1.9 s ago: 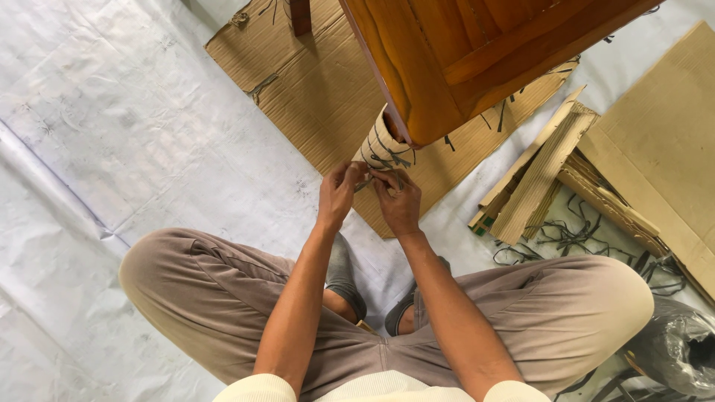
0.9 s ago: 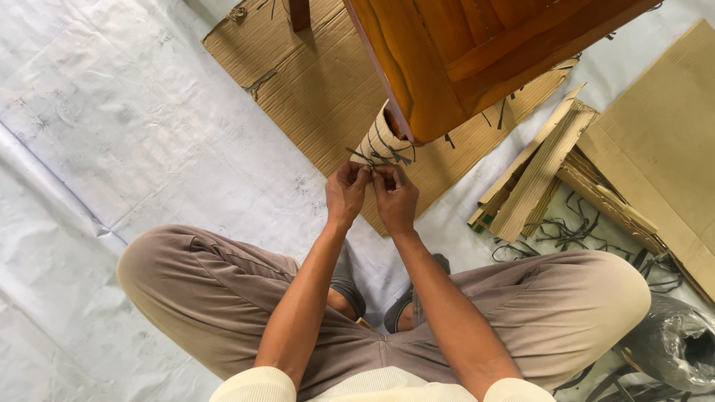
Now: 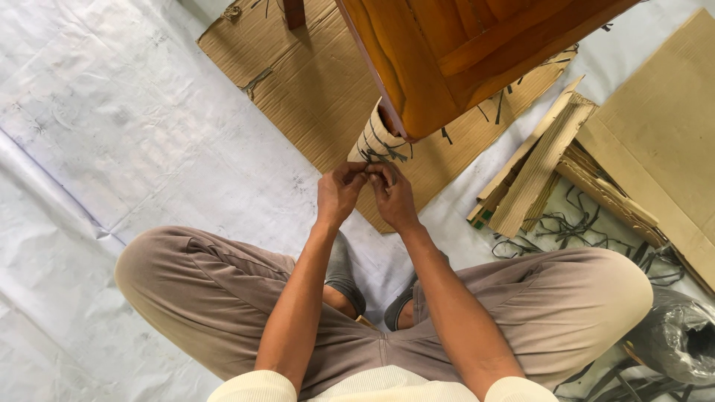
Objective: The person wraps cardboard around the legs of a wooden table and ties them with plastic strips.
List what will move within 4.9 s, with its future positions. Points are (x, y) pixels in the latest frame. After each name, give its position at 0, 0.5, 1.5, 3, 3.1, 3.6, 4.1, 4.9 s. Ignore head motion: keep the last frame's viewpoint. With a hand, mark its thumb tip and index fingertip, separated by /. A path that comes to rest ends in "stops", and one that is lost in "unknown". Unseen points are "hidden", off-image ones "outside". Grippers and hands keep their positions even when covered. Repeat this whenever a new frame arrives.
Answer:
black plastic strip: hidden hidden hidden hidden hidden (549, 233) (550, 230) (497, 200)
left hand: (363, 173)/(361, 164) (365, 170)/(364, 165) (353, 155)/(356, 154) (458, 225)/(455, 226) (465, 230)/(461, 229) (476, 240)/(470, 239) (473, 233)/(467, 232) (467, 199)/(467, 209)
right hand: (373, 175)/(371, 169) (372, 176)/(371, 170) (383, 180)/(387, 181) (485, 219)/(483, 221) (512, 229)/(509, 232) (505, 240)/(507, 232) (523, 237)/(532, 232) (464, 220)/(462, 219)

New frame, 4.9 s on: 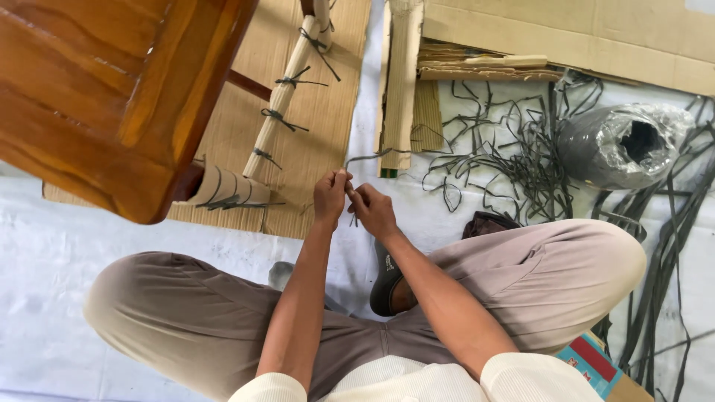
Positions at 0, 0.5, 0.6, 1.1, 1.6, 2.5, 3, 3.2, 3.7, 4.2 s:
black plastic strip: (366, 157) (359, 151) (356, 150) (306, 221) (280, 227) (261, 204) (251, 204) (246, 208) (247, 217) (237, 212)
left hand: (344, 172)/(352, 180) (333, 191)/(336, 197) (335, 199)/(333, 206) (279, 214)/(277, 212) (209, 195)/(225, 194) (218, 182)/(232, 178) (206, 207)/(203, 205) (213, 214)/(211, 219) (221, 220)/(224, 222) (219, 221)/(226, 223)
right hand: (351, 194)/(351, 193) (351, 165)/(342, 164) (344, 164)/(336, 165) (311, 174)/(309, 177) (263, 182)/(257, 179) (251, 177)/(252, 171) (258, 183)/(254, 182) (258, 190)/(258, 194) (260, 191)/(265, 197) (248, 207)/(253, 210)

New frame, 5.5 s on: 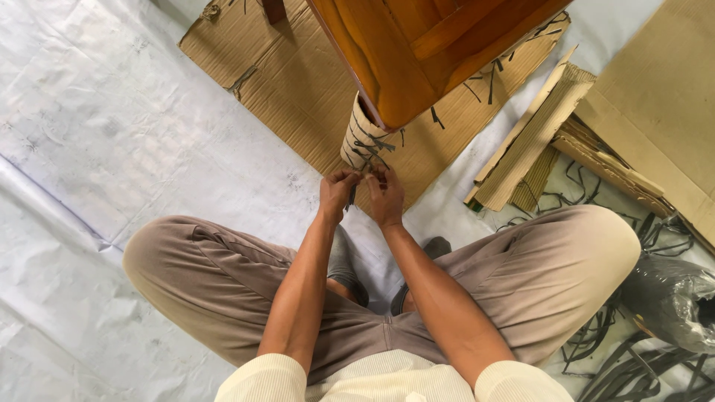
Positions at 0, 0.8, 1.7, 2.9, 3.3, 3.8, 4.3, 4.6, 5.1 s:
left hand: (357, 175)/(359, 177) (357, 174)/(360, 177) (356, 178)/(359, 181) (347, 185)/(351, 186) (347, 190)/(344, 187) (326, 157)/(344, 167) (346, 164)/(355, 167) (353, 175)/(362, 168) (347, 169)/(343, 166)
right hand: (370, 174)/(372, 170) (366, 167)/(371, 167) (360, 172)/(367, 173) (359, 178)/(362, 175) (359, 181)/(357, 174) (361, 177)/(361, 173) (361, 170)/(361, 171) (361, 171)/(364, 170) (362, 170)/(367, 168)

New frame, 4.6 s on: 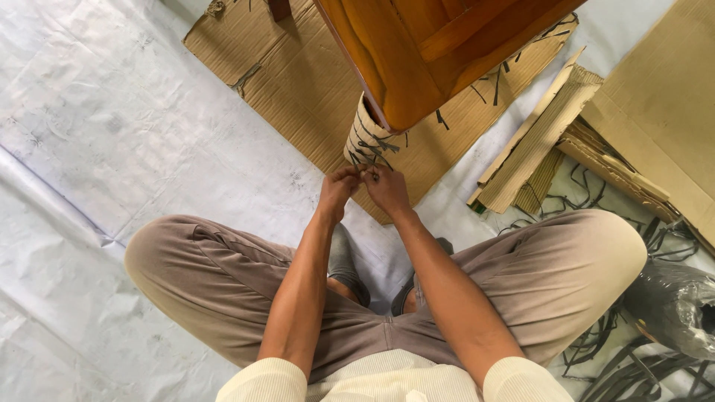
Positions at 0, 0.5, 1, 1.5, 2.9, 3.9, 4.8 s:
left hand: (354, 175)/(364, 168) (349, 169)/(345, 166) (343, 161)/(337, 164) (337, 152)/(334, 155) (345, 169)/(348, 166) (359, 172)/(357, 171) (353, 177)/(349, 173)
right hand: (363, 171)/(366, 170) (365, 170)/(369, 168) (379, 160)/(382, 158) (378, 163)/(381, 164) (381, 164)/(383, 171) (366, 163)/(369, 165) (359, 168)/(358, 163)

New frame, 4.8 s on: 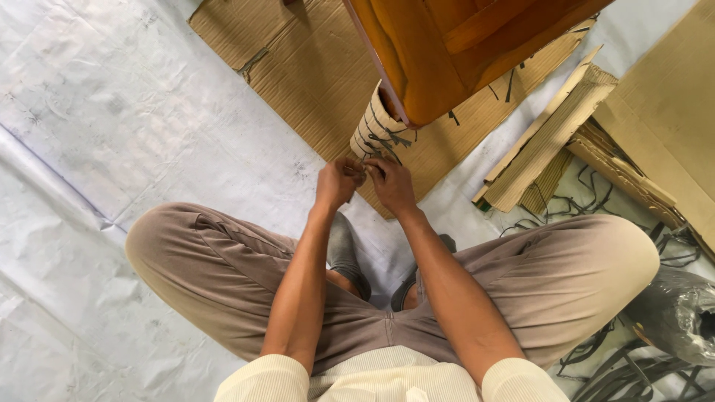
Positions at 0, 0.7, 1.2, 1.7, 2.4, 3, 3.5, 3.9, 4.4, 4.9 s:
left hand: (362, 175)/(358, 170) (344, 153)/(358, 158) (361, 159)/(364, 161) (362, 165)/(363, 162) (357, 164)/(354, 158) (357, 158)/(354, 155) (368, 157)/(374, 161) (367, 158)/(372, 161) (368, 158)/(371, 160) (372, 168)/(378, 167)
right hand: (369, 166)/(368, 161) (370, 165)/(370, 162) (372, 163)/(374, 162) (371, 165)/(369, 162) (368, 166)/(375, 164) (378, 164)/(376, 164) (381, 162)/(380, 165) (380, 163)/(378, 168) (381, 166)/(379, 170) (439, 144)/(424, 148)

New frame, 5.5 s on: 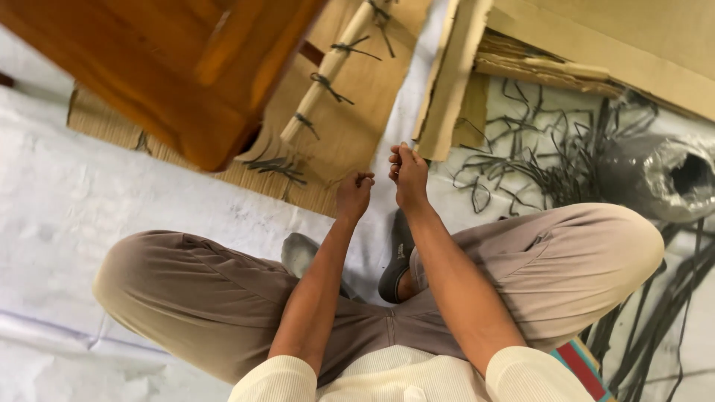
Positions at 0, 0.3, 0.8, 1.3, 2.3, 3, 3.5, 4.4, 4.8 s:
black plastic strip: hidden (488, 140) (488, 140) (454, 141) (357, 195) (357, 178) (339, 169) (322, 171) (322, 176)
left hand: (367, 179)/(371, 176) (402, 181)/(405, 180) (418, 185)/(421, 184) (410, 158)/(413, 159) (322, 141)/(333, 139) (336, 170)/(338, 160) (285, 171)/(293, 169) (283, 173)/(262, 169) (278, 170)/(263, 152)
right hand: (404, 144)/(393, 150) (451, 161)/(446, 163) (459, 185)/(464, 178) (411, 180)/(411, 168) (457, 151)/(458, 154) (363, 165)/(360, 172) (357, 156)/(355, 167) (309, 138)/(308, 131) (295, 131)/(293, 126)

